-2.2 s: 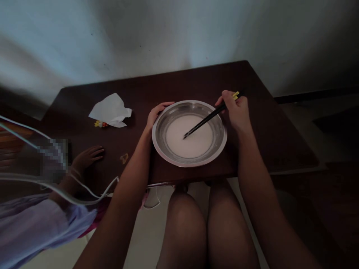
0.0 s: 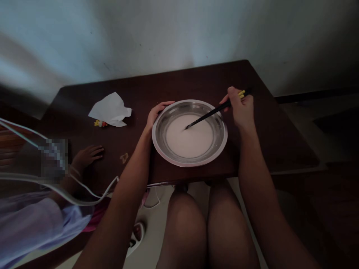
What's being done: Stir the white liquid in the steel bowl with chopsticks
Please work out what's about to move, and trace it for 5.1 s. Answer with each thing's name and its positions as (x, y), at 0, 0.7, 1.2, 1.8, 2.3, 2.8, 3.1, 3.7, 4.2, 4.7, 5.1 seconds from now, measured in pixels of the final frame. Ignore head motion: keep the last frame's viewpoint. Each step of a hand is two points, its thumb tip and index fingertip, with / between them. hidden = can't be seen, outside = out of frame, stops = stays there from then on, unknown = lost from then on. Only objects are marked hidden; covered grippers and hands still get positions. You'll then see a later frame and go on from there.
black chopsticks with yellow bands: (219, 109) (219, 109) (226, 110) (224, 107) (220, 113) (217, 111) (216, 113) (225, 111) (216, 112) (228, 107) (225, 110)

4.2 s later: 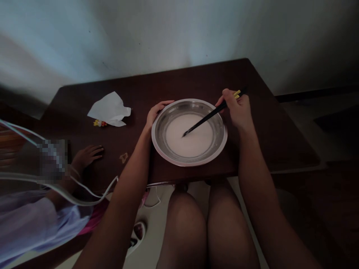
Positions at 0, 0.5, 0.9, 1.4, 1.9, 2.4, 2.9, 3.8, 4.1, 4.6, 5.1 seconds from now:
black chopsticks with yellow bands: (215, 111) (227, 106) (225, 109) (216, 111) (230, 104) (219, 112) (222, 106) (218, 112) (222, 112) (218, 110) (229, 106)
right hand: (227, 86)/(222, 107) (237, 81)/(225, 103) (234, 83)/(225, 104) (230, 85)/(222, 105) (241, 81)/(228, 102) (231, 84)/(223, 105) (235, 83)/(226, 104) (232, 85)/(223, 105) (234, 84)/(225, 106) (232, 84)/(223, 103) (241, 80)/(227, 104)

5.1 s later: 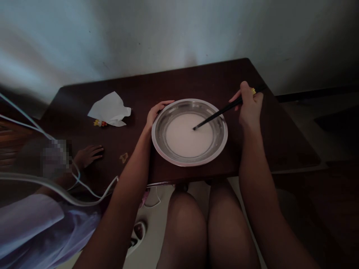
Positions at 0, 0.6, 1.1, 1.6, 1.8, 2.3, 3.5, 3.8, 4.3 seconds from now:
black chopsticks with yellow bands: (229, 106) (221, 106) (222, 111) (219, 107) (220, 113) (220, 108) (220, 113) (224, 111) (218, 110)
right hand: (242, 79)/(228, 103) (235, 82)/(224, 103) (233, 84)/(223, 104) (230, 86)/(222, 104) (229, 86)/(222, 105) (231, 84)/(224, 105) (229, 86)/(223, 105) (232, 85)/(222, 104) (228, 86)/(221, 105)

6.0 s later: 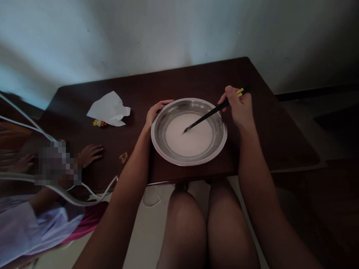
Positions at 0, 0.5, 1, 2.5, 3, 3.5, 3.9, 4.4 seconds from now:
black chopsticks with yellow bands: (217, 109) (226, 108) (217, 111) (225, 107) (217, 110) (224, 109) (219, 112) (220, 108)
right hand: (230, 84)/(221, 102) (236, 81)/(226, 103) (230, 84)/(222, 104) (238, 80)/(225, 103) (228, 85)/(221, 104) (233, 82)/(223, 104) (230, 84)/(223, 105) (234, 82)/(223, 103)

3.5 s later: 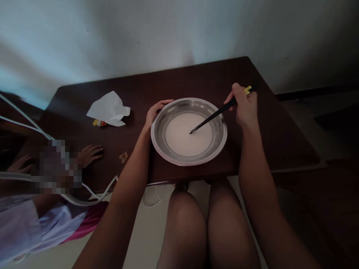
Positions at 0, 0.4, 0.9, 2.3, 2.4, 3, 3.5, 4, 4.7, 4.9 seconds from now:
black chopsticks with yellow bands: (224, 108) (219, 111) (220, 107) (223, 106) (224, 109) (223, 106) (216, 113) (222, 108) (222, 106) (218, 114)
right hand: (233, 82)/(223, 104) (230, 84)/(223, 105) (234, 82)/(223, 103) (234, 81)/(224, 104) (234, 81)/(225, 104) (234, 81)/(224, 102) (227, 85)/(220, 106) (233, 83)/(223, 103) (233, 82)/(225, 103) (227, 86)/(222, 108)

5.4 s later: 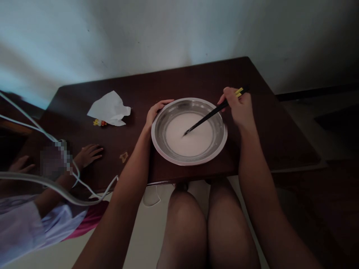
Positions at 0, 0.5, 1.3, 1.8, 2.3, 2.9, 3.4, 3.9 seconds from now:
black chopsticks with yellow bands: (217, 111) (225, 111) (216, 111) (217, 113) (219, 107) (213, 111) (226, 109) (215, 112)
right hand: (227, 86)/(220, 103) (233, 81)/(223, 105) (227, 85)/(220, 105) (226, 86)/(220, 106) (229, 85)/(222, 104) (224, 88)/(219, 105) (235, 82)/(224, 103) (227, 87)/(220, 106)

